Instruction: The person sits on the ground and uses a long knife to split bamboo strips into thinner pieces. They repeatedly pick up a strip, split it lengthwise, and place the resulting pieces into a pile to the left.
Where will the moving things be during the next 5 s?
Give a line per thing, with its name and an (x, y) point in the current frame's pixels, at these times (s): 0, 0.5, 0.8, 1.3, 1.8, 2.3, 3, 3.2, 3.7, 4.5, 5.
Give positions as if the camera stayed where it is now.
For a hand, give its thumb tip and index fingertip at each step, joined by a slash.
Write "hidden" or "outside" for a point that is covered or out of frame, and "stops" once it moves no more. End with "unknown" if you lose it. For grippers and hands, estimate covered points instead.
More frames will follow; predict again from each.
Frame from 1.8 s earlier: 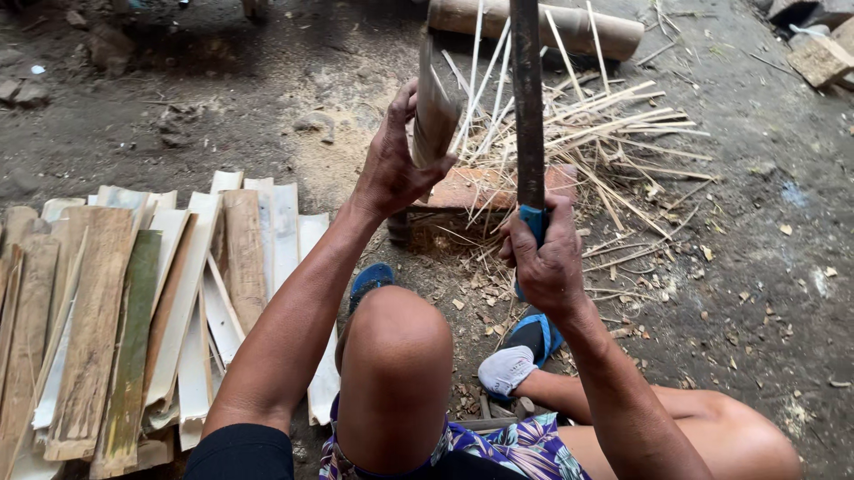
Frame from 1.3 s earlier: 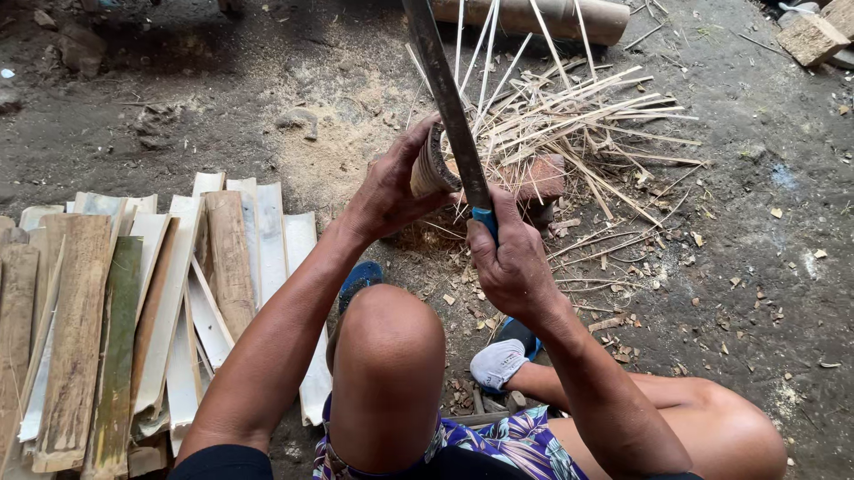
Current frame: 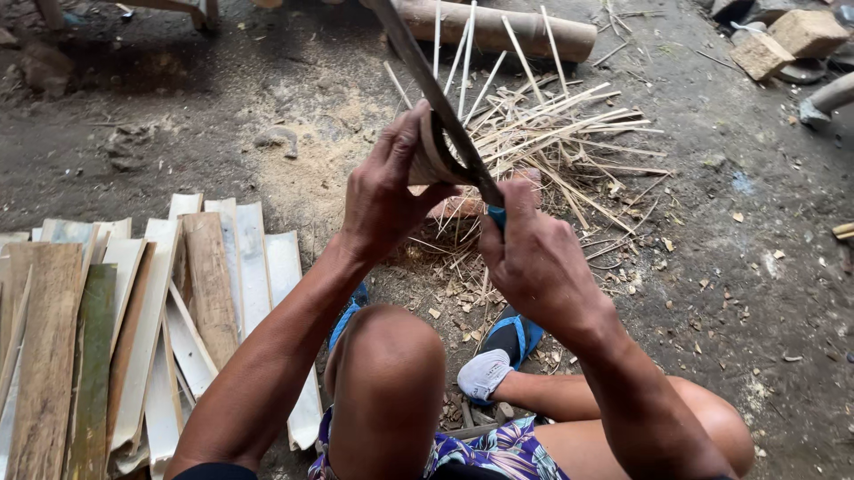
long knife with blue handle: (438, 100) (423, 58) (403, 135) (400, 172) (406, 195) (399, 191) (406, 197) (399, 173) (425, 237) (430, 232) (432, 216)
curved brown bamboo slat: (434, 153) (425, 129) (419, 171) (408, 181) (406, 186) (384, 153) (362, 135) (356, 137) (377, 120) stops
right hand: (478, 207)/(484, 200) (499, 187)/(512, 185) (451, 197)/(462, 185) (455, 218)/(459, 212) (425, 238)/(435, 230) (401, 245)/(412, 236) (417, 255)/(421, 255) (416, 230)/(418, 227) (421, 248)/(430, 248) (430, 238)/(437, 236) (432, 231)/(437, 237)

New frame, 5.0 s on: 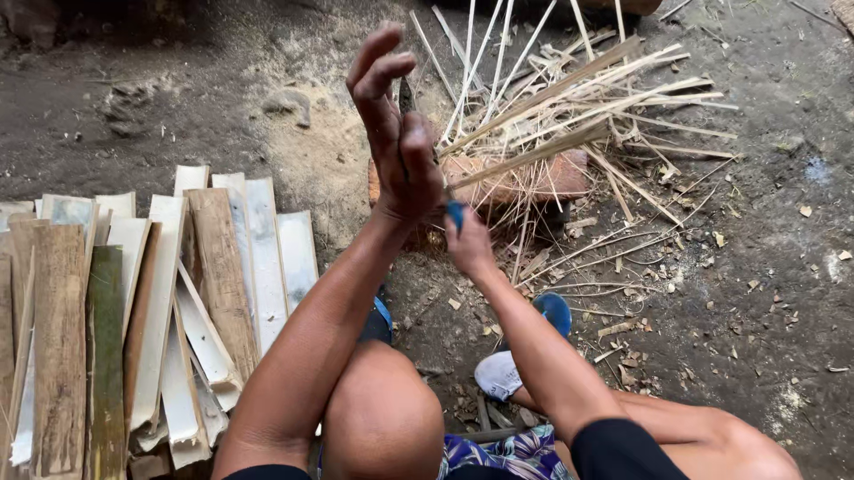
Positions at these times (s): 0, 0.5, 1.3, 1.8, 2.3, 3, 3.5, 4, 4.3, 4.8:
long knife with blue handle: (451, 203) (455, 219) (414, 145) (391, 148) (427, 195) (422, 181) (388, 143) (394, 145) (414, 162) (416, 159)
curved brown bamboo slat: (406, 113) (362, 164) (388, 189) (372, 182) (344, 175) (376, 164) (368, 156) (370, 168) (369, 170) (364, 158)
left hand: (413, 123)/(404, 70) (302, 124)/(297, 99) (392, 164)/(380, 145) (340, 148)/(330, 127) (300, 166)/(286, 124) (418, 171)/(373, 143) (392, 136)/(347, 131) (379, 140)/(331, 136) (384, 145)/(335, 138) (363, 144)/(308, 126)
right hand: (451, 220)/(455, 225) (466, 273)/(476, 264) (445, 257)/(447, 251) (411, 247)/(418, 238) (440, 254)/(448, 256) (437, 260)/(443, 261) (410, 242)/(415, 235) (415, 240)/(423, 234) (430, 235)/(440, 235) (439, 252)/(446, 248)

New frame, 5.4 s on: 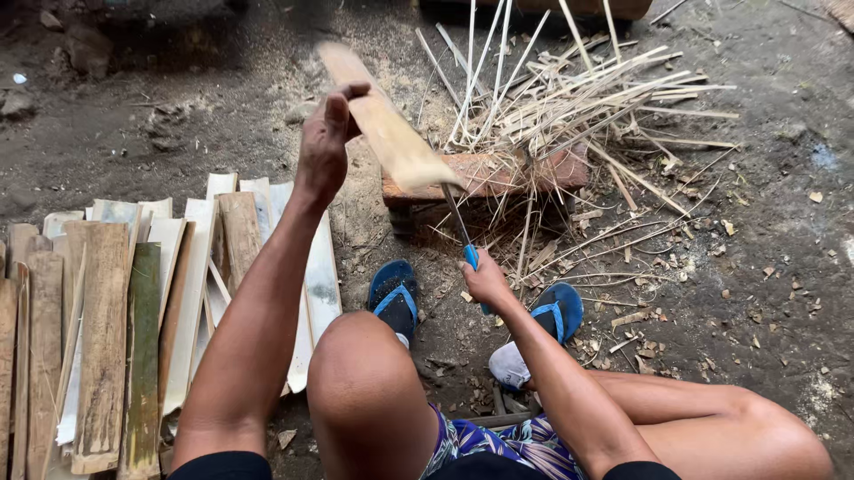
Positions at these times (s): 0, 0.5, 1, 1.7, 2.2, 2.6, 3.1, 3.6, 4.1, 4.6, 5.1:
long knife with blue handle: (455, 213) (450, 202) (377, 152) (446, 182) (393, 137) (435, 163) (420, 162) (416, 165) (383, 154) (391, 139) (476, 178)
curved brown bamboo slat: (387, 127) (362, 129) (391, 175) (352, 172) (361, 160) (342, 149) (318, 145) (315, 154) (329, 133) (336, 133) (317, 119)
left hand: (354, 109)/(361, 88) (419, 172)/(377, 119) (417, 195)/(376, 171) (356, 186)/(314, 145) (346, 147)/(338, 130) (317, 131)/(313, 117) (279, 126)/(266, 107) (262, 141)/(224, 115) (378, 142)/(298, 89) (347, 106)/(260, 95) (380, 155)/(307, 127)
right hand: (461, 262)/(471, 263) (461, 262)/(470, 263) (432, 254)/(435, 229) (454, 246)/(463, 243) (432, 232)/(435, 225) (448, 225)/(454, 219) (427, 215)/(435, 211) (429, 221)/(438, 217) (427, 249)/(431, 244) (419, 236)/(425, 231) (470, 253)/(478, 252)

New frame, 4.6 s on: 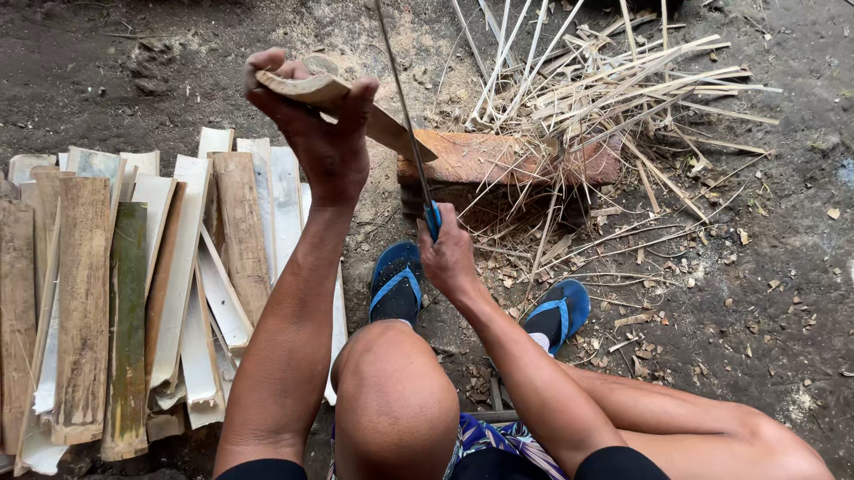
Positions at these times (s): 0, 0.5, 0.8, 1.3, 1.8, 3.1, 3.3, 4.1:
long knife with blue handle: (407, 120) (490, 168) (462, 183) (426, 134) (408, 118) (424, 113) (403, 127) (436, 117)
curved brown bamboo slat: (360, 117) (331, 91) (376, 153) (357, 248) (363, 246) (279, 173) (279, 166) (279, 179)
left hand: (376, 88)/(278, 64) (396, 137)/(319, 99) (399, 178)/(369, 119) (375, 195)/(388, 193) (382, 183)/(396, 192) (359, 152)/(352, 155) (365, 151)/(353, 155) (362, 155)/(352, 162)
right hand: (428, 227)/(433, 222) (474, 246)/(483, 245) (471, 247)/(479, 246) (445, 208)/(452, 196) (429, 182)/(437, 175) (438, 185)/(447, 176) (436, 188)/(445, 179) (441, 181)/(448, 178)

